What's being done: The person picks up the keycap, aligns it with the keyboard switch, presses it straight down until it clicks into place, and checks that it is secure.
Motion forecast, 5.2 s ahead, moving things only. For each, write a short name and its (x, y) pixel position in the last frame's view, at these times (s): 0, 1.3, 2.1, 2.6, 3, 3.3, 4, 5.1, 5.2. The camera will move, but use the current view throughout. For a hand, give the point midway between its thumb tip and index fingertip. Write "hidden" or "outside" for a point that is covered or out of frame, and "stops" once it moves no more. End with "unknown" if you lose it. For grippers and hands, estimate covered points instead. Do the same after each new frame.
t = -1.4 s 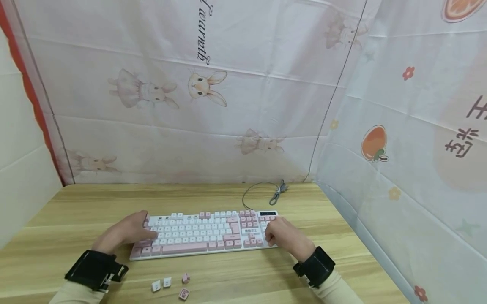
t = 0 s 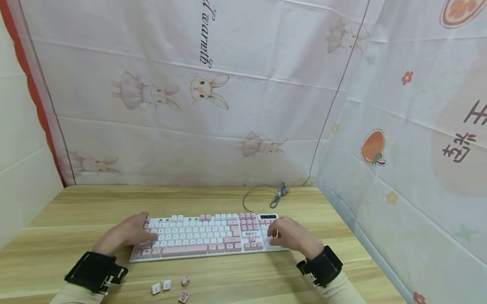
right hand: (266, 240) (267, 224) stops

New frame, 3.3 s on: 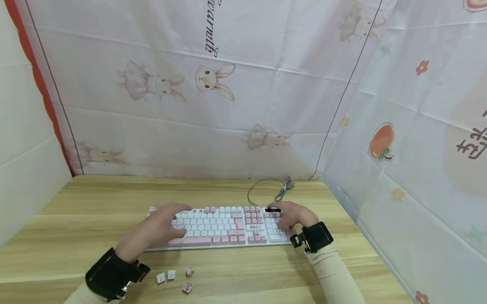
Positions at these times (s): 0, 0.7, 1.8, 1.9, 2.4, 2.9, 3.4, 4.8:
pink keycap: (190, 272) (190, 272) (191, 272) (192, 272) (194, 267) (196, 262) (199, 261) (202, 249)
left hand: (186, 222) (191, 266) (192, 270) (193, 269) (196, 270) (198, 267) (201, 264) (204, 252)

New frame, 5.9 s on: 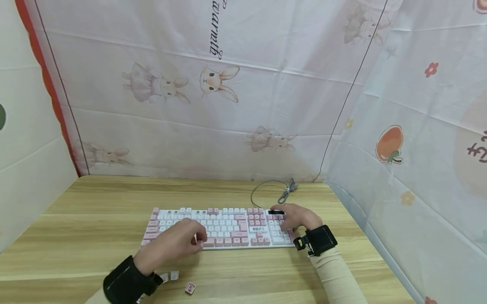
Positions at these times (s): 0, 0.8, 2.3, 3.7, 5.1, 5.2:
pink keycap: (200, 242) (199, 234) (201, 224) (202, 219) (207, 213) (207, 213)
left hand: (201, 246) (199, 237) (201, 228) (202, 219) (206, 214) (206, 213)

